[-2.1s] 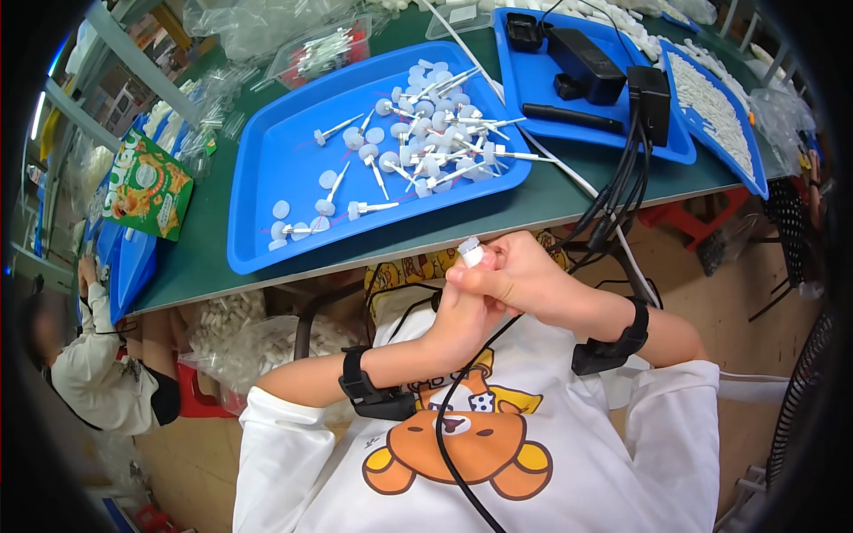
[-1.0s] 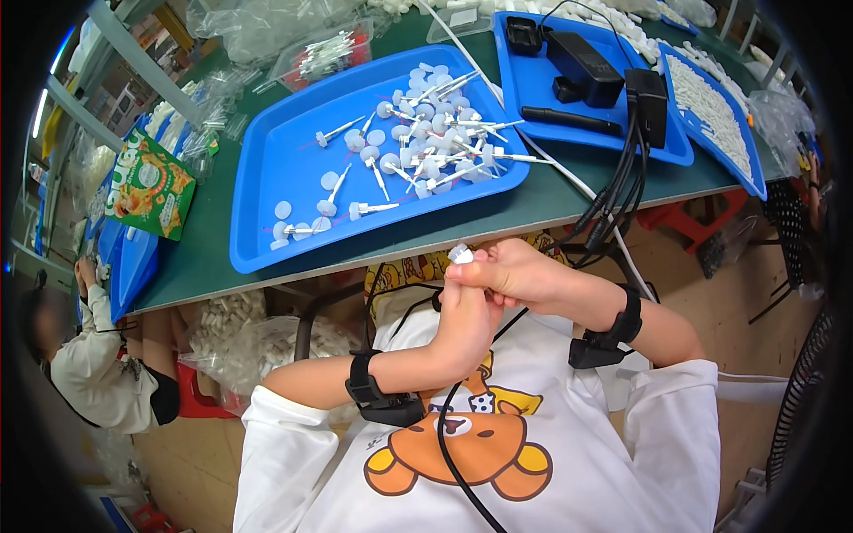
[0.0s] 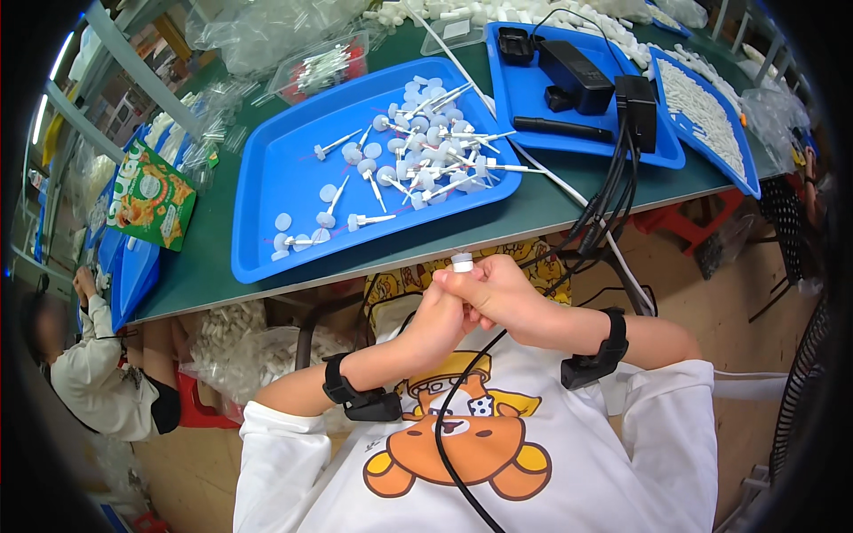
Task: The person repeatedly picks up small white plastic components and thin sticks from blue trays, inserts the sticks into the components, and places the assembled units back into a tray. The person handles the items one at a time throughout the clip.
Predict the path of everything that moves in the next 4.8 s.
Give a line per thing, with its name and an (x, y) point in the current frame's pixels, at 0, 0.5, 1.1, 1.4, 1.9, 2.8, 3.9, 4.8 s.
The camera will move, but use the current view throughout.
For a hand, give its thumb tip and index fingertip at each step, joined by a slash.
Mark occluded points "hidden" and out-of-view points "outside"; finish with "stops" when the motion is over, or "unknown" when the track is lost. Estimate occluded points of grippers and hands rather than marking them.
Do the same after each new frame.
clear tube with white core and cap: (462, 265) (464, 266) (450, 349) (457, 347) (449, 331) (443, 319) (430, 319) (89, 324)
left hand: (470, 267)/(486, 285) (477, 267)/(493, 281) (444, 361)/(532, 332) (446, 363)/(503, 353) (444, 338)/(474, 353) (423, 274)/(454, 332) (420, 265)/(422, 341) (78, 328)/(91, 290)
right hand: (437, 275)/(456, 304) (438, 288)/(456, 294) (477, 396)/(465, 293) (475, 397)/(470, 304) (469, 377)/(467, 290) (460, 365)/(444, 277) (465, 385)/(456, 301) (524, 388)/(481, 316)

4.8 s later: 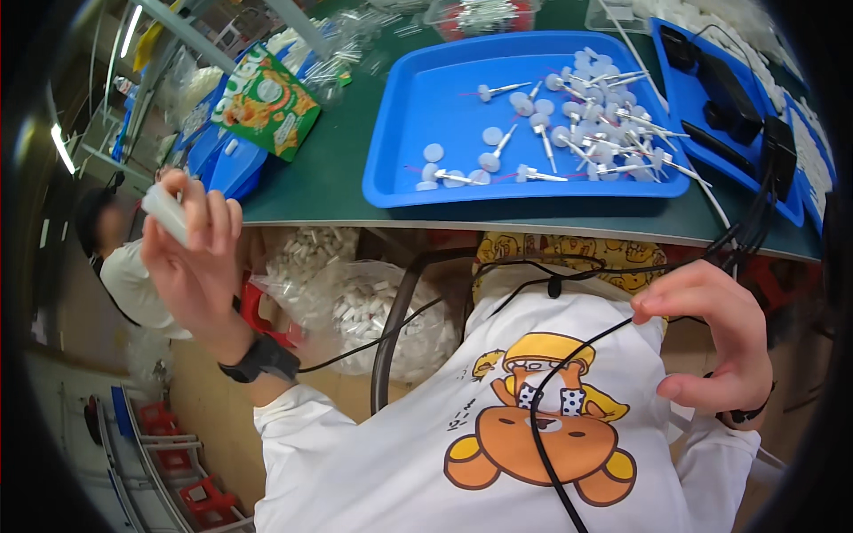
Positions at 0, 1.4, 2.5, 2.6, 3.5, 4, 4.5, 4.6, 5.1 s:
white stick with round cap and red wire: (676, 167) (676, 167) (676, 167) (676, 167) (676, 167) (678, 172) (650, 233) (630, 249) (605, 291)
left hand: (150, 216)/(181, 176) (593, 247)/(599, 221) (565, 257)/(582, 245) (567, 268)/(584, 262) (569, 284)/(570, 276) (568, 288)/(573, 279) (590, 280)/(585, 181) (591, 286)/(593, 197) (585, 304)/(595, 271)
right hand: (651, 392)/(650, 308) (680, 260)/(686, 236) (667, 297)/(666, 279) (633, 307)/(633, 290) (638, 273)/(640, 264) (702, 192)/(702, 184) (680, 246)/(681, 235) (666, 262)/(665, 252) (618, 326)/(619, 271)

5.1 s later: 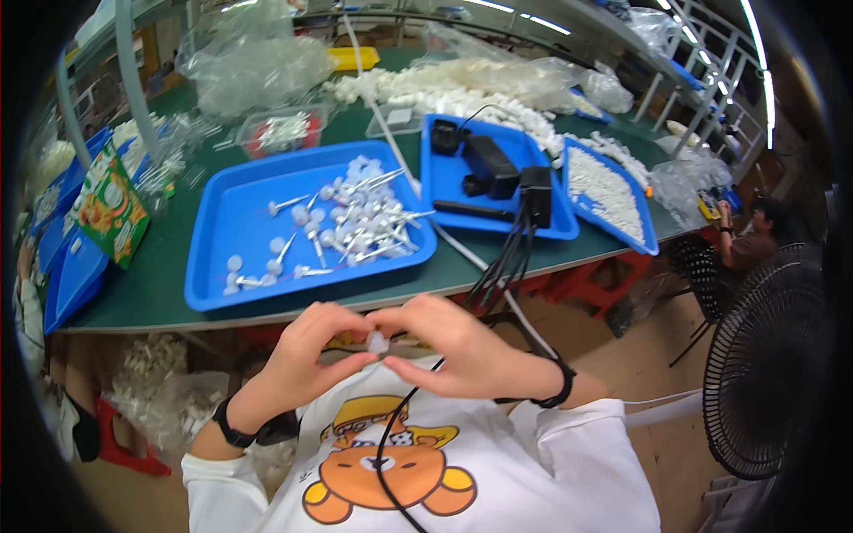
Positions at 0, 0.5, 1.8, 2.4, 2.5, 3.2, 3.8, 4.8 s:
white stick with round cap and red wire: (378, 344) (476, 239) hidden hidden hidden hidden (471, 294) (473, 264)
white slit foam cylinder: hidden hidden hidden hidden hidden hidden (427, 247) (402, 267)
left hand: (369, 358)/(365, 331) (359, 348)/(352, 311) (348, 341)/(357, 328) unknown
right hand: (396, 365)/(378, 324) (473, 253)/(476, 224) (537, 125)/(537, 128) (533, 128)/(535, 130) (533, 129)/(535, 130) (552, 83)/(551, 86) (482, 312)/(455, 280) (499, 263)/(464, 220)

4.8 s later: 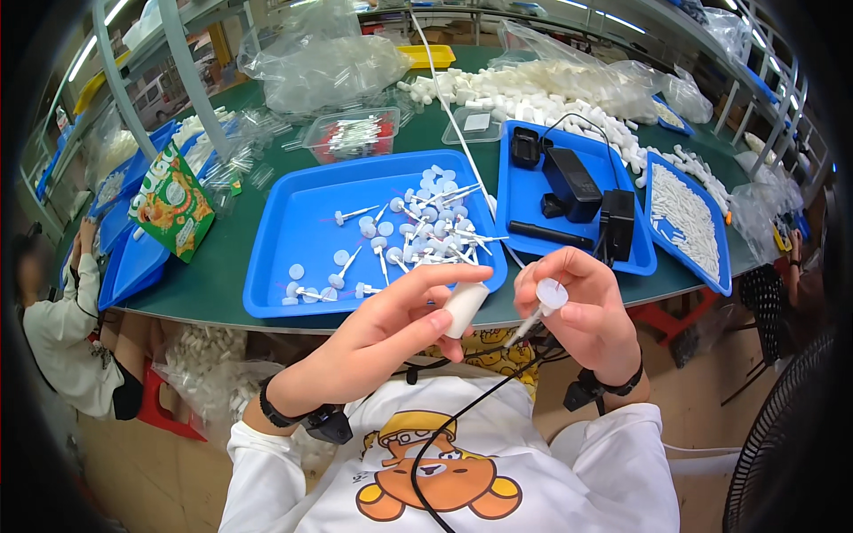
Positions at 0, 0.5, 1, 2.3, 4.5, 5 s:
white stick with round cap and red wire: (538, 312) (507, 348) (499, 342) (488, 338) (506, 320) (509, 324)
white slit foam cylinder: (462, 309) (459, 326) (467, 322) (484, 347) (490, 320) (493, 326)
left hand: (451, 324)/(476, 277) (467, 341)/(476, 305) (467, 322)/(467, 289) (479, 347)/(467, 305) (479, 343)/(476, 302) (479, 349)/(478, 315)
right hand: (566, 315)/(535, 262) (515, 353)/(507, 317) (503, 352)/(492, 313) (501, 337)/(475, 312) (513, 344)/(516, 301) (508, 349)/(514, 304)

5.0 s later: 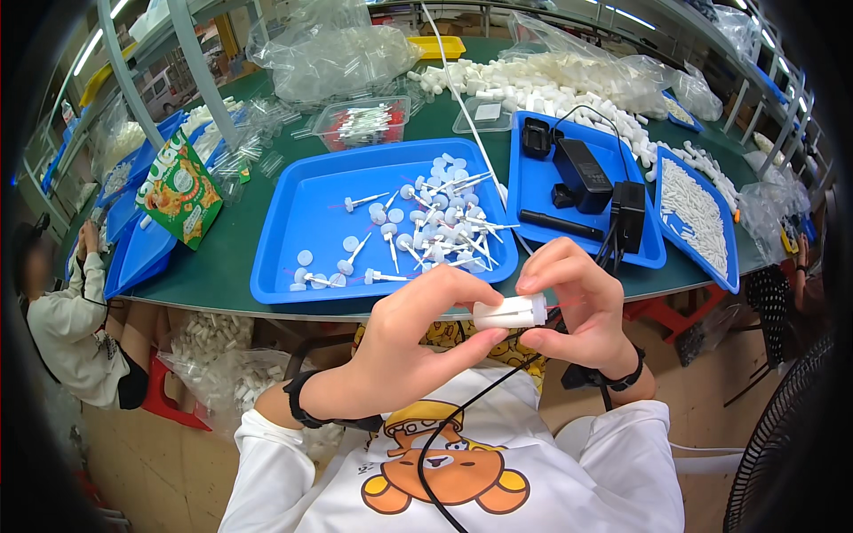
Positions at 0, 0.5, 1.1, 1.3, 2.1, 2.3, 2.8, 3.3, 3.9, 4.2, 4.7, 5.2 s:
white stick with round cap and red wire: (520, 312) (525, 319) (532, 324) (556, 293) (555, 281) (558, 279) (557, 268) (559, 263) (566, 262) (560, 289) (579, 340) (563, 337)
white slit foam cylinder: (504, 313) (509, 319) (512, 323) (540, 297) (539, 285) (543, 281) (541, 271) (544, 265) (549, 264) (544, 287) (558, 337) (540, 341)
clear plastic tube: hidden hidden hidden hidden hidden hidden hidden hidden (274, 149) (294, 175) (440, 338) (470, 360)
left hand: (489, 338)/(489, 302) (495, 343)/(496, 307) (500, 345)/(503, 310) (460, 325)/(471, 289) (326, 260)/(332, 256) (303, 249)/(307, 245) (231, 184)/(229, 183) (278, 171)/(280, 170) (275, 157)/(264, 151) (333, 147)/(310, 133) (450, 344)/(487, 300) (490, 384)/(509, 328)
right hand: (519, 337)/(526, 291) (514, 337)/(526, 300) (512, 338)/(525, 311) (544, 306)/(553, 280) (545, 294)/(552, 267) (550, 293)/(557, 265) (546, 283)/(557, 255) (550, 276)/(560, 249) (556, 275)/(566, 247) (547, 305)/(565, 274) (550, 360)/(578, 329) (541, 362)/(555, 322)

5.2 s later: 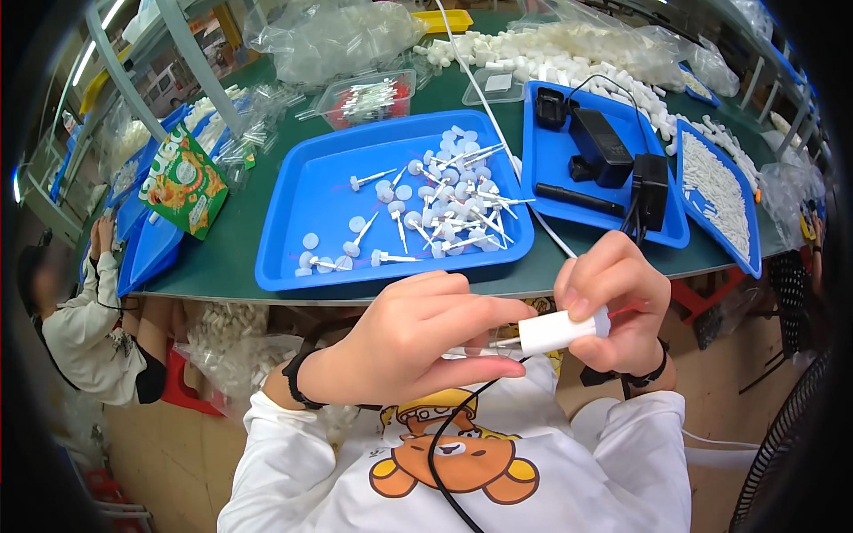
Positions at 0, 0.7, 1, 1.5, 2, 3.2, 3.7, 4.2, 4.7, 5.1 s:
white stick with round cap and red wire: (581, 326) (549, 315) (547, 333) (535, 324) (517, 301) (475, 332) (467, 316) (462, 308) stops
white slit foam cylinder: (556, 330) (529, 313) (525, 329) (509, 324) (495, 306) (474, 348) (467, 326) (462, 317) stops
clear plastic tube: (480, 349) (490, 318) (490, 329) (487, 329) (483, 307) (472, 364) hidden hidden hidden hidden
left hand: (502, 374)/(522, 314) (498, 339)/(501, 303) (500, 349)/(497, 318) (503, 349)/(486, 315) (494, 331)/(482, 290) (481, 340)/(495, 357) (475, 323)/(484, 336) (472, 314)/(476, 335) (470, 312)/(476, 329) (475, 309)/(486, 326)
right hand: (557, 352)/(572, 310) (530, 338)/(541, 300) (526, 353)/(536, 321) (513, 348)/(509, 313) (498, 328)/(489, 287) (456, 394)/(454, 326) (448, 356)/(447, 334) (443, 336)/(448, 343) (436, 326)/(440, 341) (441, 328)/(448, 347)

